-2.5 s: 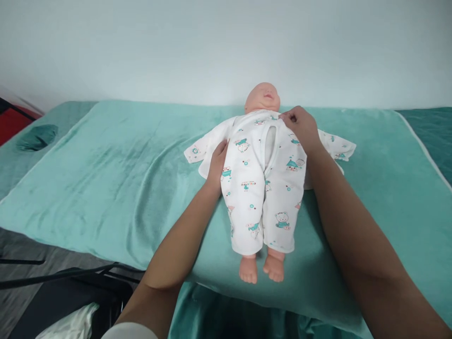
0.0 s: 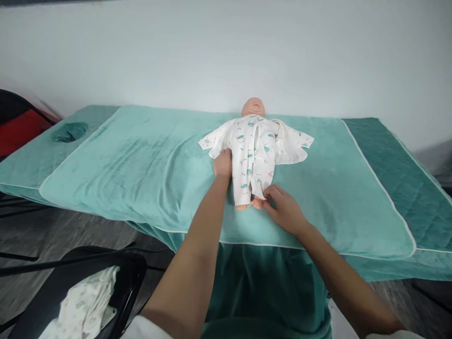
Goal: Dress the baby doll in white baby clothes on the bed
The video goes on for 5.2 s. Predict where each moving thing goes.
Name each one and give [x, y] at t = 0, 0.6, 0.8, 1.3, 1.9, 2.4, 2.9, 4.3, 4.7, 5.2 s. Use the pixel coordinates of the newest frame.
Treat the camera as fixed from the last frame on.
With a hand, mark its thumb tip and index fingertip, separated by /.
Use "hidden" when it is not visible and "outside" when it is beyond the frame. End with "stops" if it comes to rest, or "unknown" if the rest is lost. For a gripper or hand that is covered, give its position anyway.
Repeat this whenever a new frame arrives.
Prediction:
left hand: [230, 156]/[230, 156] [229, 156]/[230, 156] [228, 155]/[230, 155] [230, 155]/[230, 155] [229, 154]/[230, 154] [231, 155]/[230, 156] [231, 156]/[231, 157] [245, 164]/[245, 158] [236, 173]/[240, 165] [234, 174]/[237, 169]
right hand: [266, 199]/[265, 201] [254, 203]/[249, 197] [247, 200]/[243, 199] [241, 206]/[238, 208] [241, 212]/[230, 213] [273, 174]/[261, 169] [274, 167]/[271, 165] [261, 171]/[260, 158] [262, 170]/[260, 163] [274, 169]/[275, 175]

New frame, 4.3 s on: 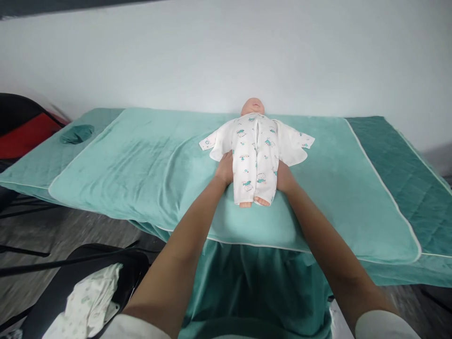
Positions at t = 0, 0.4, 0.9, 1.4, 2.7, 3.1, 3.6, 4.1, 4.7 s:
white patterned baby shirt: [254, 120] [253, 121] [253, 122] [254, 122] [250, 141] [251, 136] [252, 147] stops
white patterned baby pants: [255, 161] [253, 163] [248, 168] stops
left hand: [245, 165]/[245, 158] [235, 174]/[240, 166] [233, 175]/[236, 170] [218, 164]/[223, 163] [212, 143]/[212, 154] [248, 152]/[250, 154] [249, 115]/[251, 115] [247, 115]/[247, 116] [248, 115]/[251, 114]
right hand: [259, 172]/[259, 159] [261, 171]/[259, 164] [273, 170]/[274, 176] [297, 155]/[301, 149] [261, 121]/[259, 121] [256, 120]/[259, 121] [257, 118]/[258, 123] [256, 112]/[257, 118] [253, 115]/[250, 117]

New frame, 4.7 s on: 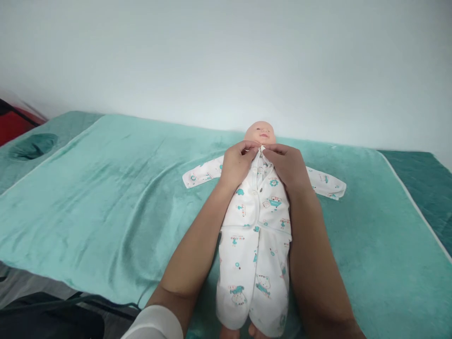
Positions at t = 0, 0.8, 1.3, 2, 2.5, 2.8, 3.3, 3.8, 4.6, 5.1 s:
left hand: [257, 150]/[261, 148] [256, 152]/[259, 149] [261, 151]/[259, 148] [257, 147]/[261, 152] [255, 147]/[255, 161] [255, 152]/[259, 158] [257, 174]/[255, 174] [261, 172]/[258, 174] [264, 173]/[261, 170] [262, 176]/[260, 170]
right hand: [265, 152]/[260, 152] [261, 159]/[260, 154] [260, 164]/[259, 156] [264, 154]/[262, 156] [270, 154]/[262, 160] [263, 162]/[262, 157] [264, 182]/[269, 183] [268, 179]/[266, 176] [262, 185]/[262, 174] [261, 188]/[261, 173]

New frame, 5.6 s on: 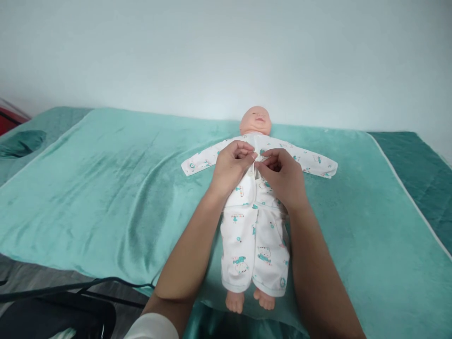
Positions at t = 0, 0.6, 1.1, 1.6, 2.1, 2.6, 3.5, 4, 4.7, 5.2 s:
left hand: [257, 156]/[253, 152] [257, 155]/[255, 155] [254, 157]/[254, 152] [253, 157]/[250, 151] [254, 159]/[250, 155] [255, 169]/[254, 173] [262, 180]/[254, 180] [263, 177]/[256, 178] [262, 177]/[255, 174] [260, 175]/[252, 173]
right hand: [258, 166]/[261, 158] [257, 167]/[259, 160] [259, 166]/[257, 169] [259, 165]/[253, 169] [257, 170]/[262, 168] [260, 177]/[265, 180] [259, 173]/[265, 182] [260, 167]/[266, 183] stops

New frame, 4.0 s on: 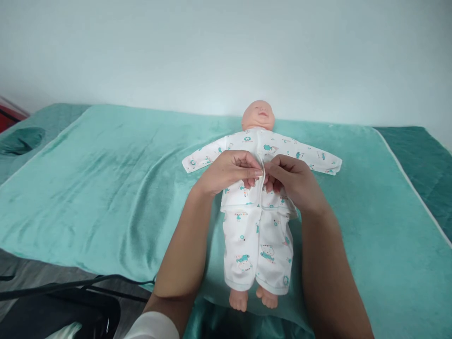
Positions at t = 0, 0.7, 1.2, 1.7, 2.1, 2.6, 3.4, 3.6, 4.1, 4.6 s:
white patterned baby shirt: [260, 166] [259, 165] [260, 165] [260, 165] [260, 165] [260, 164] [262, 176] [263, 177] [264, 183] [260, 168]
left hand: [267, 173]/[259, 174] [266, 174]/[258, 170] [264, 172]/[256, 169] [258, 178]/[257, 172] [262, 183]/[259, 177] [259, 173]/[258, 181] [224, 207]/[228, 195] [227, 212]/[228, 200] [219, 211]/[219, 214] [196, 172]/[186, 157]
right hand: [264, 163]/[270, 179] [262, 161]/[269, 176] [263, 162]/[268, 177] [262, 162]/[268, 176] [263, 162]/[269, 176] [260, 177]/[267, 190] [290, 224]/[291, 206] [292, 215]/[294, 206] [302, 222]/[305, 215] [333, 176]/[340, 169]

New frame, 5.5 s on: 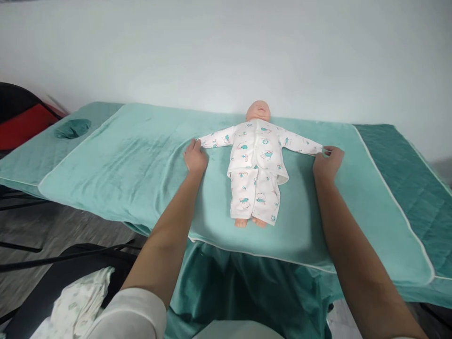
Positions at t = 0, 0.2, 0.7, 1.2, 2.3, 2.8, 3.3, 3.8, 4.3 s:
left hand: [200, 153]/[200, 141] [202, 158]/[202, 146] [208, 167]/[210, 160] stops
right hand: [321, 156]/[323, 149] [299, 167]/[304, 154] [278, 208]/[276, 194] [252, 212]/[249, 211] [271, 224]/[268, 215] [272, 229]/[269, 229] [252, 222]/[249, 219] [263, 217]/[264, 214] [274, 184]/[275, 169]

